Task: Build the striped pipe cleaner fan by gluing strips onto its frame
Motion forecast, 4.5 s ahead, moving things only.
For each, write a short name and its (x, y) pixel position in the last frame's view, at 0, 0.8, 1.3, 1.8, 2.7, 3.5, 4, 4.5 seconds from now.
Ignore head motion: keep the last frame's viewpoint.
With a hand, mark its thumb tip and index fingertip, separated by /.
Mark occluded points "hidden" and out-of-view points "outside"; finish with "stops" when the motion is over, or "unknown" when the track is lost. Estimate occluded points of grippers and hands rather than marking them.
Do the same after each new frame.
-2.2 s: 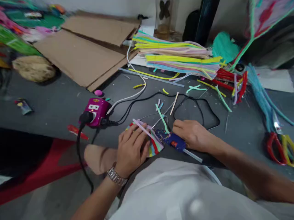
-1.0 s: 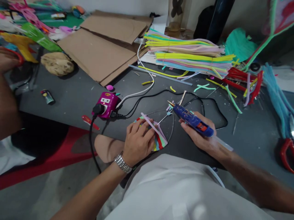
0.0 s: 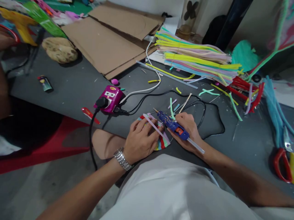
blue hot glue gun: (175, 126) (174, 125) (173, 123) (173, 124) (173, 124) (174, 122) (197, 132) (188, 133)
striped pipe cleaner fan on wire frame: (160, 135) (159, 134) (149, 127) stops
left hand: (157, 137)/(162, 129) (157, 136)/(165, 128) (164, 142)/(164, 132) (171, 144)/(170, 140) (163, 143)/(165, 143) (162, 140)/(163, 139) (159, 142)/(164, 141) (158, 142)/(161, 147)
right hand: (168, 131)/(172, 127) (169, 129)/(171, 126) (170, 127)/(170, 124) (168, 130)/(170, 125) (169, 128)/(171, 125) (169, 126)/(172, 126) (191, 141)/(196, 145) (184, 142)/(197, 150)

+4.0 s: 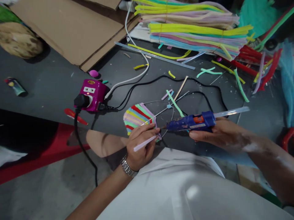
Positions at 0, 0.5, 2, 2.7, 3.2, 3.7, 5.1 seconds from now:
blue hot glue gun: (195, 122) (185, 125) (184, 126) (184, 128) (183, 128) (229, 125) (235, 109)
thin beige stick: (181, 89) (181, 89) (181, 89) (181, 89) (181, 89) (181, 89) (179, 96)
left hand: (154, 136)/(159, 136) (154, 137)/(157, 142) (153, 136)/(160, 135) stops
right hand: (188, 135)/(195, 136) (181, 135)/(196, 142) (180, 138)/(201, 137) (181, 138)/(201, 139) (180, 138)/(204, 142) (213, 135)/(206, 128) (188, 84)/(187, 88)

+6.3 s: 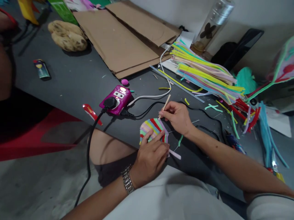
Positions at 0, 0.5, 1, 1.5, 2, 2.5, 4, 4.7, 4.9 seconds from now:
thin beige stick: (165, 106) (165, 107) (167, 107) (167, 110) (166, 116) (169, 111) (185, 163) (178, 157) (184, 155)
right hand: (157, 112)/(164, 115) (158, 114)/(164, 116) (159, 112)/(164, 114) (159, 115)/(162, 117) (160, 117)/(163, 120) (161, 115)/(164, 117) (174, 157)/(172, 159) (170, 154)/(170, 159) (174, 153)/(173, 156)

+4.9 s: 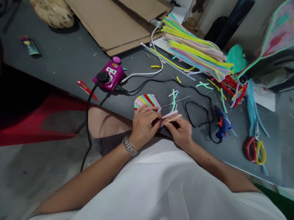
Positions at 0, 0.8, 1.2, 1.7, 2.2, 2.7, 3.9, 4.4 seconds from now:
striped pipe cleaner fan on wire frame: (149, 104) (150, 104) (151, 106) (142, 105) (142, 107) (143, 109) (158, 92) (158, 92)
thin beige stick: (173, 119) (168, 126) (202, 105) (203, 100) (204, 96) stops
mint green pipe cleaner piece: (174, 101) (174, 101) (174, 101) (174, 101) (158, 103) (201, 74) stops
left hand: (160, 118)/(162, 120) (160, 118)/(162, 120) (159, 120)/(161, 121) (149, 117)/(151, 118) (151, 122)/(153, 123) (143, 118)/(147, 117) (137, 108)/(128, 84) (137, 109)/(137, 90)
right hand: (165, 122)/(165, 125) (162, 124)/(162, 128) (195, 109)/(194, 108) (191, 104)/(180, 98) (163, 89)/(158, 90) (176, 103)/(174, 105) (166, 132)/(169, 132) (168, 135)/(170, 135)

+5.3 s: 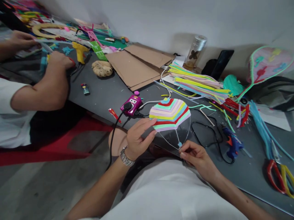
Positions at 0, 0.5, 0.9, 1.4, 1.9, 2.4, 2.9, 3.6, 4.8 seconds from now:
striped pipe cleaner fan on wire frame: (170, 118) (168, 118) (170, 118) (173, 115) (173, 113) (177, 110) (159, 133) (158, 129) (164, 124)
left hand: (154, 130)/(158, 121) (159, 130)/(158, 129) (160, 128)/(157, 132) (160, 126)/(161, 128) (180, 142)/(179, 139) (158, 122)/(158, 121) (144, 132)/(148, 128) (158, 149)/(159, 143) (167, 144)/(171, 138)
right hand: (180, 153)/(183, 155) (179, 151)/(181, 152) (177, 149)/(180, 153) (177, 149)/(180, 152) (180, 147)/(182, 149) (183, 146)/(184, 147) (191, 139)/(186, 140) (169, 139)/(163, 136) (183, 137)/(174, 134)

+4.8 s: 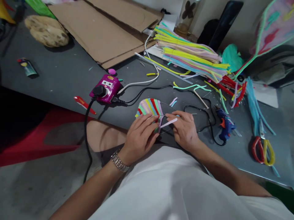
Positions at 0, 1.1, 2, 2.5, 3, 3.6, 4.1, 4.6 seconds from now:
scissors with red and yellow handles: (262, 144) (262, 144) (262, 144) (263, 148) (268, 156) (190, 146) (187, 144) (186, 146)
left hand: (156, 134)/(161, 127) (153, 139)/(160, 136) (155, 138)/(161, 136) unknown
right hand: (175, 125)/(165, 121) (165, 128)/(163, 130) (199, 125)/(196, 126) (284, 157)/outside (259, 161)/(250, 148) (193, 154)/(200, 152) (190, 151)/(197, 149) (189, 152)/(196, 151)

